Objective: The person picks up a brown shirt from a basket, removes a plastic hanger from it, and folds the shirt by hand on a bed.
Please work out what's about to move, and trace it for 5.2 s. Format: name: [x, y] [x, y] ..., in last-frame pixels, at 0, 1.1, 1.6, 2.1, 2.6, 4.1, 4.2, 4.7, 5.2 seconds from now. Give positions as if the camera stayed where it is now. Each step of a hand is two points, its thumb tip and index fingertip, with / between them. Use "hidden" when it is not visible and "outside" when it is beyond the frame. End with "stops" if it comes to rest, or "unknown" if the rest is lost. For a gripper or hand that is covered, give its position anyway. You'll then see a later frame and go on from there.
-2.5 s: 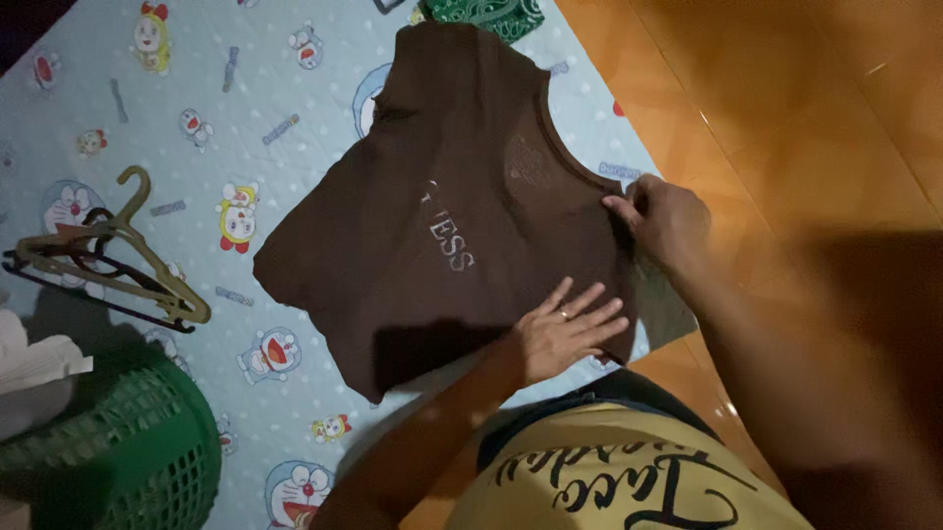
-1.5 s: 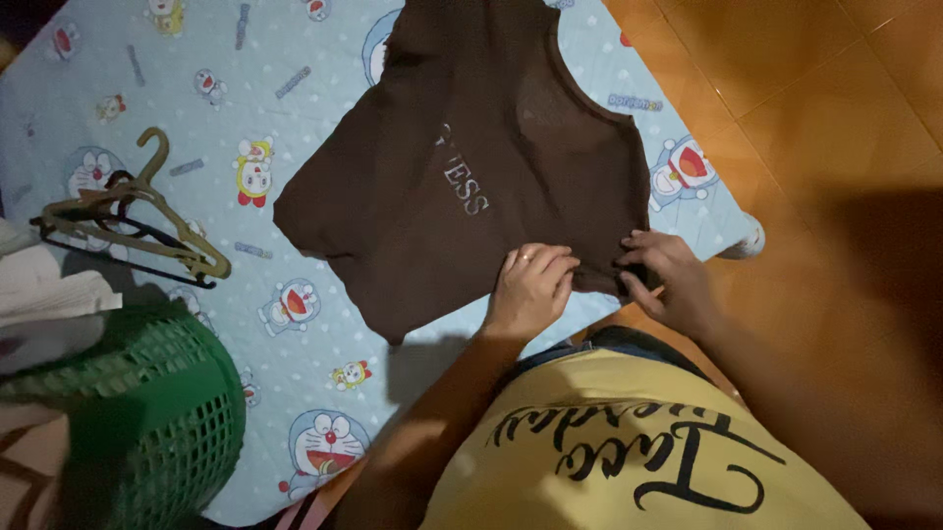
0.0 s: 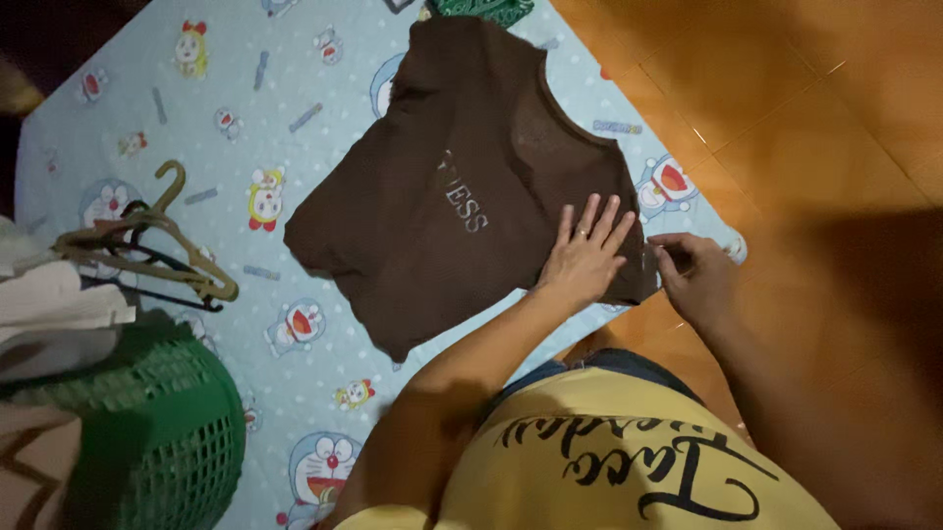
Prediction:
brown GUESS T-shirt: [464, 199] [454, 203] [454, 204] [451, 212] [433, 221] [444, 218] [445, 217] [433, 226] [435, 220]
left hand: [623, 261]/[630, 214] [601, 255]/[614, 193] [468, 291]/[469, 272] [363, 391]/[356, 386] [382, 364]/[363, 360] [429, 330]/[382, 312] [428, 328]/[397, 321] [308, 340]/[321, 348] [375, 337]/[346, 332]
right hand: [658, 250]/[655, 244] [615, 251]/[610, 242] [542, 275]/[524, 261] [489, 293]/[470, 252] [477, 331]/[461, 263] [480, 341]/[459, 272] [480, 341]/[460, 272] [480, 341]/[464, 265] [480, 337]/[463, 264]

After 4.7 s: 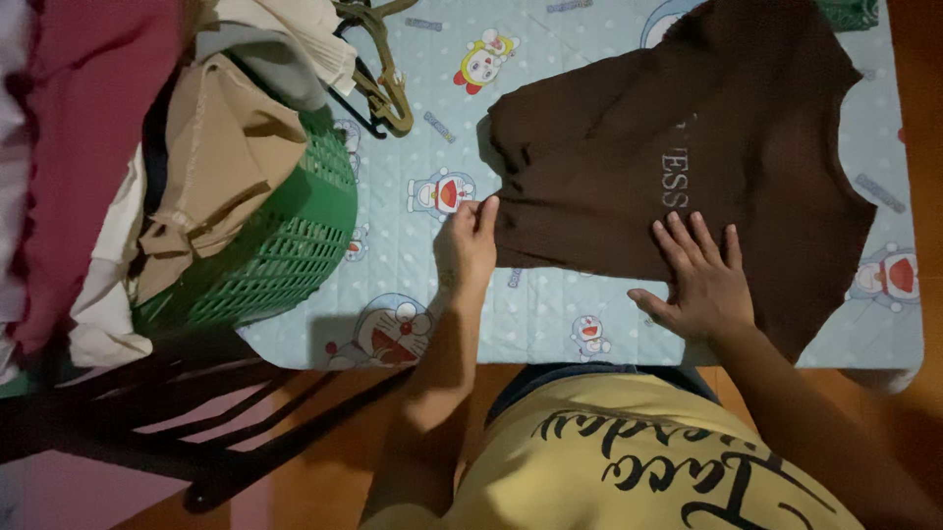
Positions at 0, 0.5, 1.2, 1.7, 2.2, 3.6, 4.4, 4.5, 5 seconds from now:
brown GUESS T-shirt: [678, 169] [675, 166] [680, 168] [677, 167] [668, 159] [650, 181] [681, 187] [672, 188] [682, 186]
left hand: [494, 197]/[487, 213] [538, 235]/[509, 215] [543, 226]/[526, 229] [489, 205]/[472, 193] [437, 238]/[420, 234] [549, 257]/[571, 240] [769, 350]/[801, 282] [788, 369]/[839, 304] [821, 367]/[861, 312]
right hand: [629, 298]/[659, 224] [630, 295]/[659, 223] [632, 296]/[660, 224] [631, 297]/[661, 224] [674, 294]/[684, 258] [683, 320]/[679, 294] [889, 255]/[910, 250] [883, 246]/[904, 242] [858, 232]/[892, 238]

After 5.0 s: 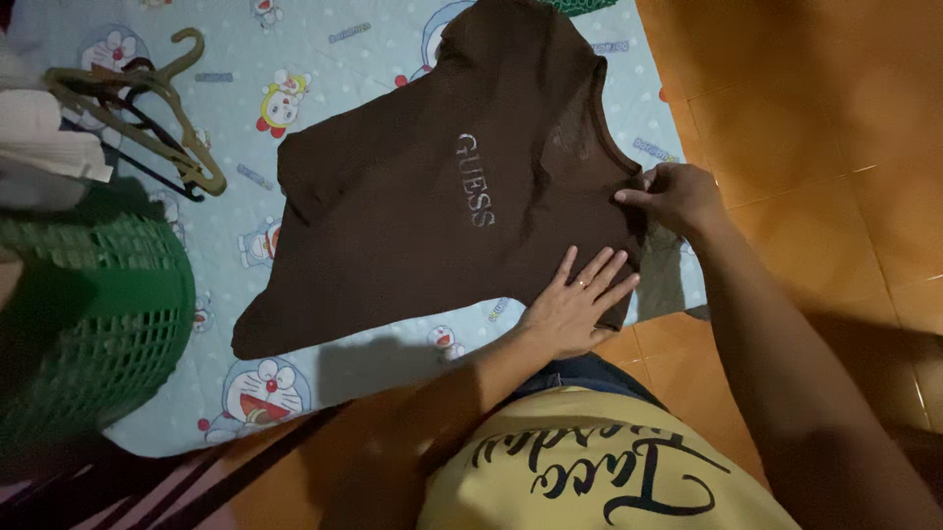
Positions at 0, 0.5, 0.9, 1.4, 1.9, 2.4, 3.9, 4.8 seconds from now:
brown GUESS T-shirt: [463, 191] [465, 193] [469, 197] [467, 206] [443, 214] [416, 224] [372, 239] [386, 226]
left hand: [615, 333]/[632, 275] [626, 335]/[654, 303] [646, 354]/[662, 313] [508, 280]/[526, 253] [421, 313]/[399, 266] [333, 341]/[305, 300] [235, 279]/[222, 277] [234, 245]/[230, 242]
right hand: [619, 199]/[650, 197] [630, 196]/[653, 193] [637, 199]/[669, 190] [553, 268]/[533, 250] [420, 333]/[406, 283] [350, 383]/[330, 316] [305, 390]/[280, 312] [306, 383]/[288, 306]

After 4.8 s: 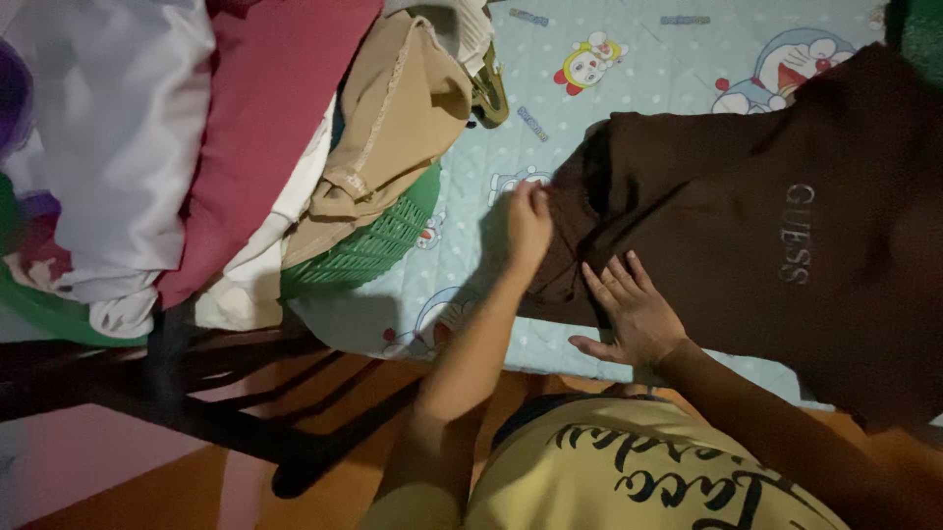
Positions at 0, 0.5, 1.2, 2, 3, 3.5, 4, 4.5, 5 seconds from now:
brown GUESS T-shirt: [759, 236] [754, 232] [742, 234] [743, 240] [747, 242] [745, 246] [741, 249] [744, 236] [743, 230]
left hand: [546, 188]/[541, 184] [508, 186]/[494, 190] [490, 246]/[473, 248] [489, 256]/[475, 263] [491, 270]/[479, 254] [487, 300]/[475, 290] [535, 234]/[539, 224] [568, 189]/[563, 182] [525, 144]/[524, 134]
right hand: [573, 343]/[586, 264] [573, 342]/[576, 263] [571, 342]/[574, 263] [576, 342]/[581, 267] [669, 340]/[661, 315] [694, 363]/[681, 344] [617, 304]/[608, 269] [598, 293]/[592, 244] [601, 292]/[595, 242]

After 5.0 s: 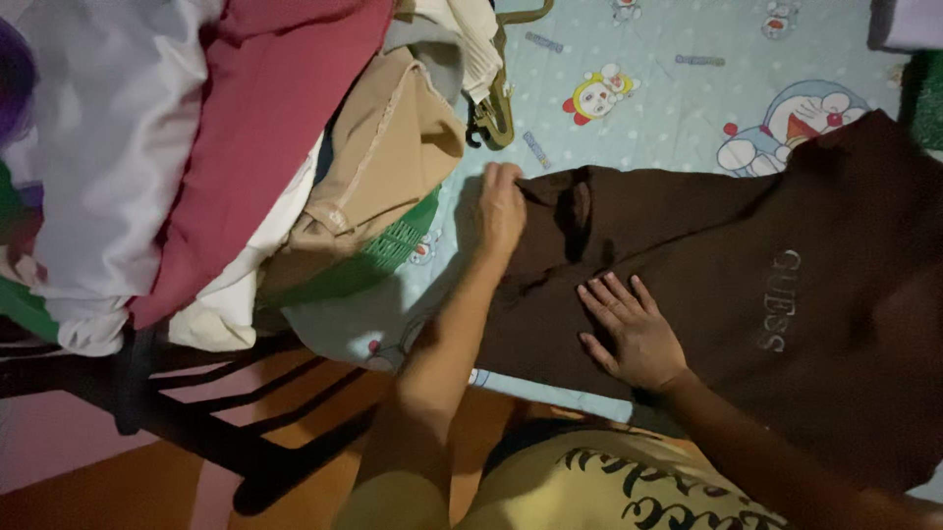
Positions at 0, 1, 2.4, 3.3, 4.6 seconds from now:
brown GUESS T-shirt: [725, 297] [724, 296] [718, 285] [700, 292] [700, 297]
left hand: [523, 184]/[523, 175] [530, 151]/[522, 134] [482, 193]/[479, 188] [482, 296]/[463, 294] [452, 312]/[443, 317]
right hand: [584, 338]/[582, 289] [582, 338]/[579, 288] [582, 329]/[581, 281] [624, 403]/[631, 384] [635, 396]/[640, 385]

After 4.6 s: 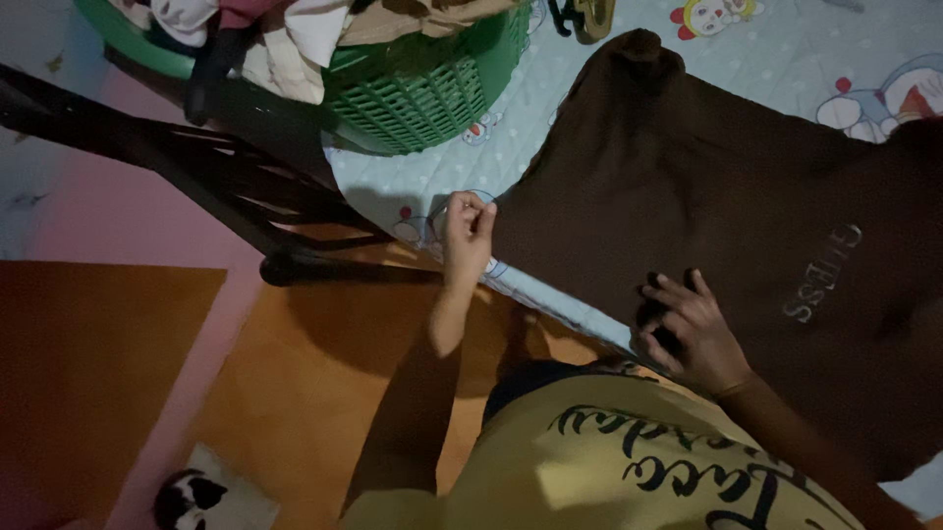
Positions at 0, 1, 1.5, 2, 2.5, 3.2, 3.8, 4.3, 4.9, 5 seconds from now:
brown GUESS T-shirt: [751, 250] [755, 255] [757, 256] [759, 259] [755, 264] [764, 278] [799, 304] stops
left hand: [492, 206]/[482, 209] [614, 261]/[613, 208] [548, 161]/[532, 153] [526, 148]/[525, 129] [601, 256]/[602, 206] [682, 318]/[712, 268] [722, 353]/[759, 307] [805, 387]/[842, 340] [824, 387]/[864, 347] [827, 391]/[867, 348]
right hand: [646, 337]/[655, 328] [626, 292]/[648, 237] [625, 291]/[652, 233] [626, 292]/[656, 236] [624, 292]/[660, 232] [622, 299]/[662, 250] [799, 341]/[855, 326] outside outside outside

